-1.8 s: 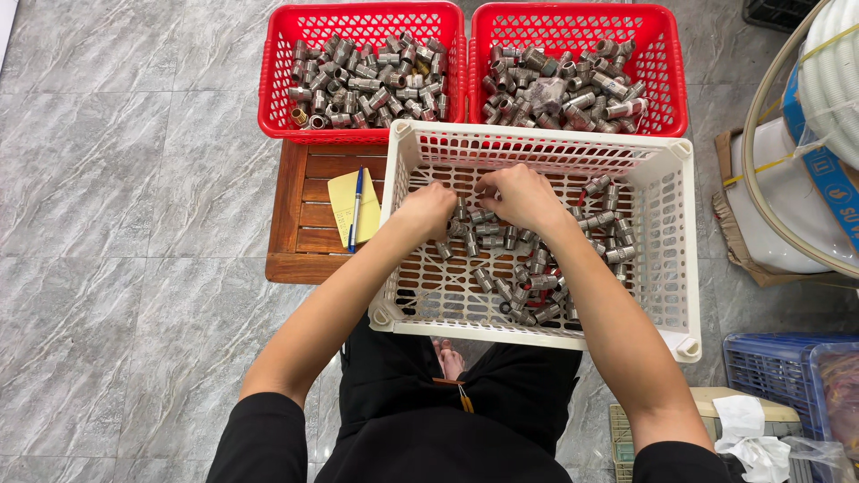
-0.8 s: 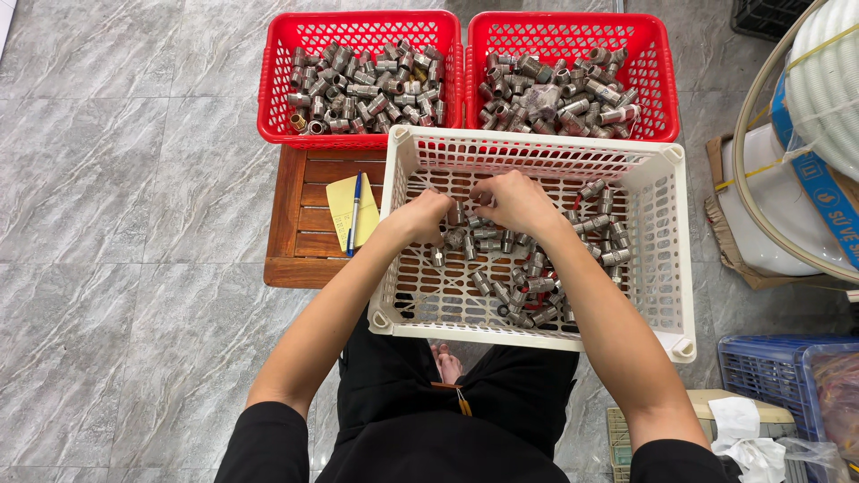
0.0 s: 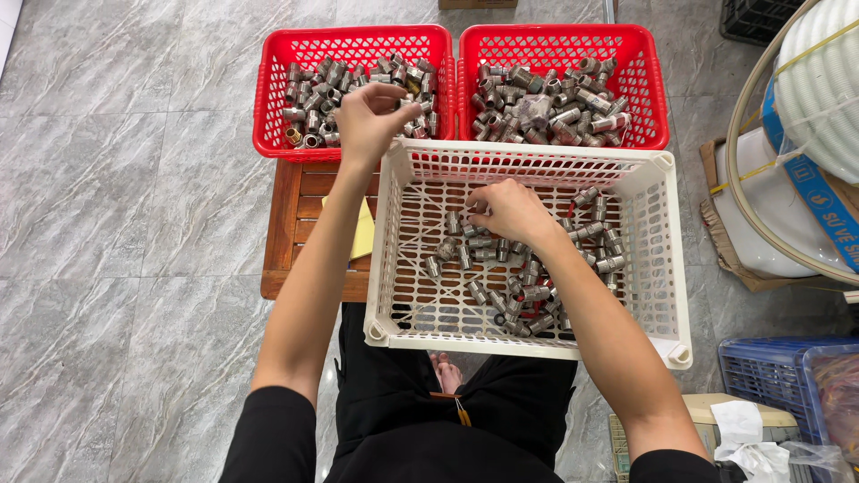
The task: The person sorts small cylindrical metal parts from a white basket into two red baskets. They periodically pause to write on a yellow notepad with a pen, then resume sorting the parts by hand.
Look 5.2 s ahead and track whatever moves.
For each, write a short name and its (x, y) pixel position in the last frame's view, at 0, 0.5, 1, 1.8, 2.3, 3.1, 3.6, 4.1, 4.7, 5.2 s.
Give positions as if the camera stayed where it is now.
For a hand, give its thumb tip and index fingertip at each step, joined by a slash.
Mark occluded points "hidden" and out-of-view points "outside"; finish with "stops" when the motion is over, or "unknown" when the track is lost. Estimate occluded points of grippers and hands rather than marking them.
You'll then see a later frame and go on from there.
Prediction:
small metal pipe fitting: (412, 106) (413, 85) (433, 65) stops
small metal pipe fitting: (454, 223) (454, 223) (452, 224) (362, 122) (283, 109) hidden hidden hidden hidden hidden
small metal pipe fitting: (447, 248) (447, 248) (447, 248) (447, 248) (447, 248) (445, 248) (437, 164) (302, 116) (296, 126) (296, 126)
left hand: (420, 107)/(407, 96) (421, 92)/(419, 81) (458, 226)/(446, 210) (369, 128)/(348, 115) (297, 108)/(288, 94) (443, 266)/(437, 237) (452, 180)/(435, 170) (325, 118)/(313, 122) (446, 259)/(429, 244) (443, 264)/(433, 250)

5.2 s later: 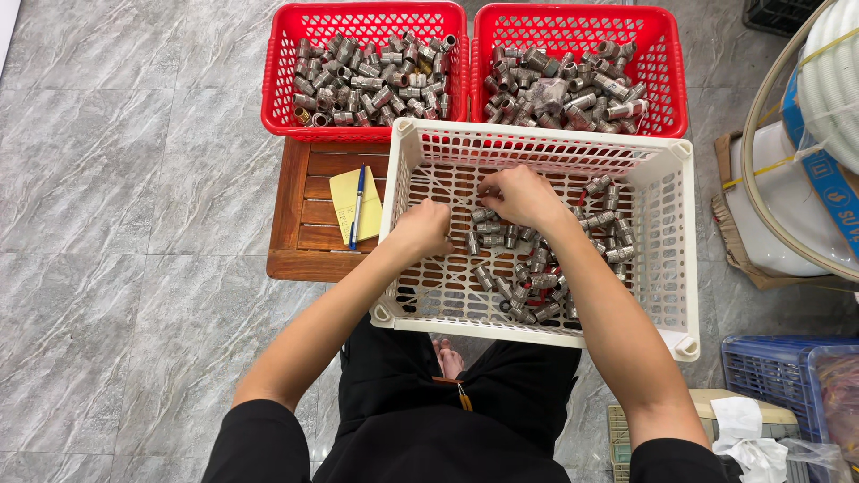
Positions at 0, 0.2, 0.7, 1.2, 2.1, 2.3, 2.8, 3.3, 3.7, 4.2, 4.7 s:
yellow notepad: (356, 204) (356, 204) (356, 204) (356, 204) (356, 204) (356, 205) (359, 203) (306, 176) (441, 195) (415, 179) (401, 173)
blue and white pen: (357, 208) (357, 208) (357, 208) (357, 208) (354, 200) (354, 201) (358, 205) (238, 167) (436, 184) (483, 217) (442, 232)
small metal pipe fitting: (442, 247) (453, 220) (415, 103) (321, 116) hidden hidden hidden hidden hidden hidden hidden
left hand: (450, 249)/(441, 234) (450, 229)/(455, 215) (422, 96)/(411, 101) (345, 113)/(335, 120) (358, 226)/(331, 223) (359, 228)/(333, 224) (374, 223)/(347, 218) (348, 189)/(333, 180) (451, 215)/(440, 196) (423, 183)/(420, 157) (406, 171)/(412, 146)
right hand: (488, 199)/(481, 196) (488, 200)/(482, 196) (488, 203)/(481, 197) (486, 203)/(481, 196) (483, 209)/(479, 201) (482, 209)/(478, 200) (482, 203)/(477, 196) (452, 168)/(439, 146) (473, 161)/(461, 155) (471, 170)/(462, 155) (433, 195)/(442, 197)

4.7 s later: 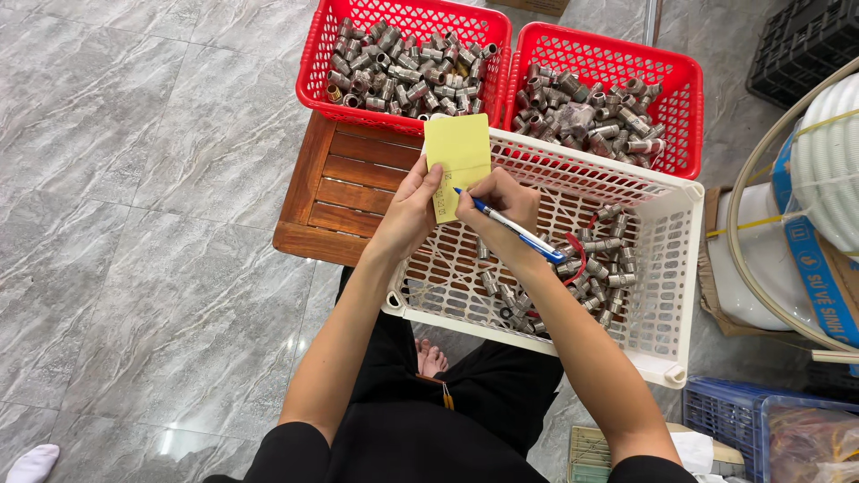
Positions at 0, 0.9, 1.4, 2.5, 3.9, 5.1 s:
yellow notepad: (458, 165) (459, 168) (459, 168) (461, 169) (460, 169) (416, 155)
blue and white pen: (511, 225) (509, 224) (507, 225) (507, 225) (503, 232) (413, 155)
left hand: (440, 165)/(447, 143) (442, 166)/(452, 146) (441, 168)/(451, 148) (443, 170)/(454, 149) (441, 167)/(454, 148) (407, 162)/(399, 139)
right hand: (464, 194)/(473, 196) (465, 191)/(474, 196) (463, 193)/(472, 199) (466, 191)/(472, 197) (458, 196)/(465, 204) (515, 157)/(520, 131)

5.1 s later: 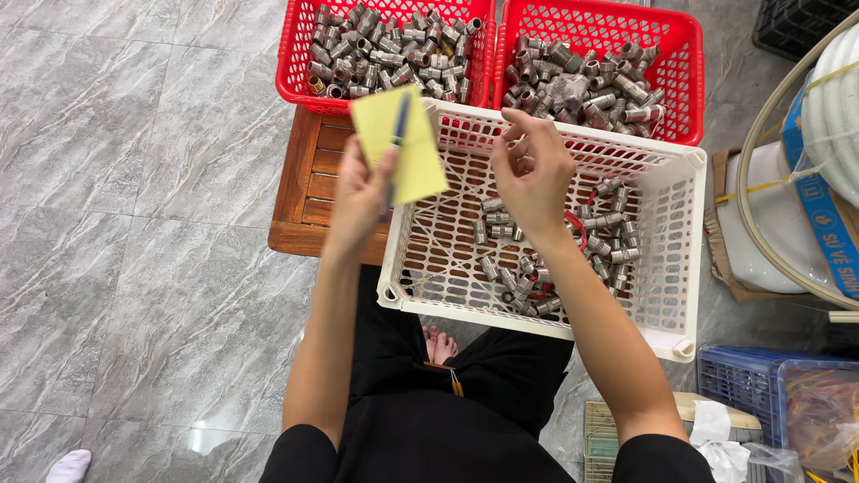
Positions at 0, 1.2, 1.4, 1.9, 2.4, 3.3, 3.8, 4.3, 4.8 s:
yellow notepad: (399, 145) (363, 178) stops
blue and white pen: (397, 145) (341, 174) stops
small metal pipe fitting: (494, 205) (494, 205) (494, 205) (501, 201) (520, 129) (343, 23) hidden hidden hidden
small metal pipe fitting: hidden (517, 200) (517, 200) (517, 200) (517, 200) (519, 204) (509, 189) (495, 159) (392, 51)
left hand: (391, 153)/(383, 129) (482, 186)/(490, 181) (490, 193)/(485, 183) (489, 206)/(494, 195) (506, 134)/(517, 124) (341, 28)/(336, 8) (497, 162)/(503, 144) (500, 173)/(497, 149) (410, 49)/(389, 53)
right hand: (502, 139)/(504, 112) (535, 193)/(528, 188) (536, 195)/(527, 192) (531, 200)/(522, 189) (530, 203)/(518, 192) (539, 207)/(520, 196) (515, 197)/(510, 183) (503, 187)/(499, 158) (502, 207)/(504, 188)

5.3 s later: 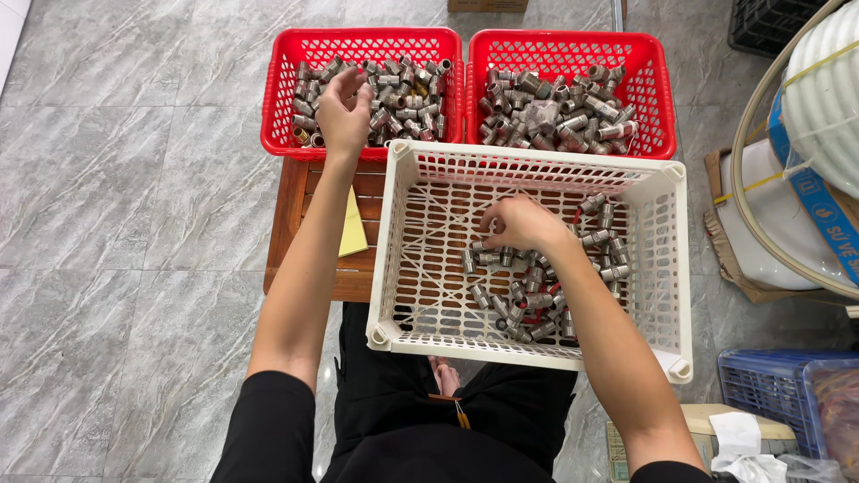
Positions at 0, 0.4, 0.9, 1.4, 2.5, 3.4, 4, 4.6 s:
small metal pipe fitting: (483, 246) (480, 246) (477, 238) (461, 214) (430, 94) hidden hidden hidden
small metal pipe fitting: (468, 260) (468, 260) (468, 260) (468, 260) (468, 260) (467, 260) (466, 189) (298, 127)
left hand: (368, 85)/(357, 68) (460, 170)/(465, 161) (464, 233)/(464, 215) (457, 230)/(468, 204) (422, 94)/(410, 76) (468, 281)/(450, 253) (466, 203)/(461, 194) (313, 124)/(301, 137)
right hand: (484, 248)/(483, 232) (491, 251)/(484, 237) (485, 243)/(482, 237) (469, 228)/(465, 206) (482, 220)/(479, 211) (496, 209)/(485, 207) (490, 214)/(485, 208) (489, 216)/(484, 208)

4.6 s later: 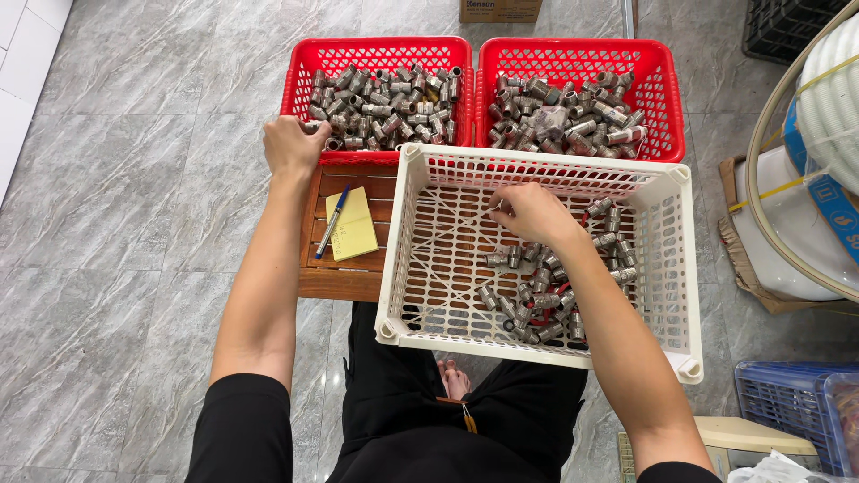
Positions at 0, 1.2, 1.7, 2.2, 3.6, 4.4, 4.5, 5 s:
small metal pipe fitting: (497, 260) (497, 251) (384, 128) (390, 119) hidden hidden hidden hidden
small metal pipe fitting: (515, 256) (515, 256) (515, 256) (515, 256) (404, 118) hidden hidden hidden
left hand: (327, 126)/(315, 137) (489, 262)/(485, 249) (386, 131)/(374, 121) (396, 117)/(394, 113) (416, 122)/(404, 123) (500, 281)/(492, 263) (485, 302)/(489, 281) (488, 307)/(484, 289)
right hand: (496, 214)/(492, 207) (514, 166)/(522, 189) (526, 155)/(532, 180) (523, 151)/(531, 180) (525, 153)/(556, 163) stops

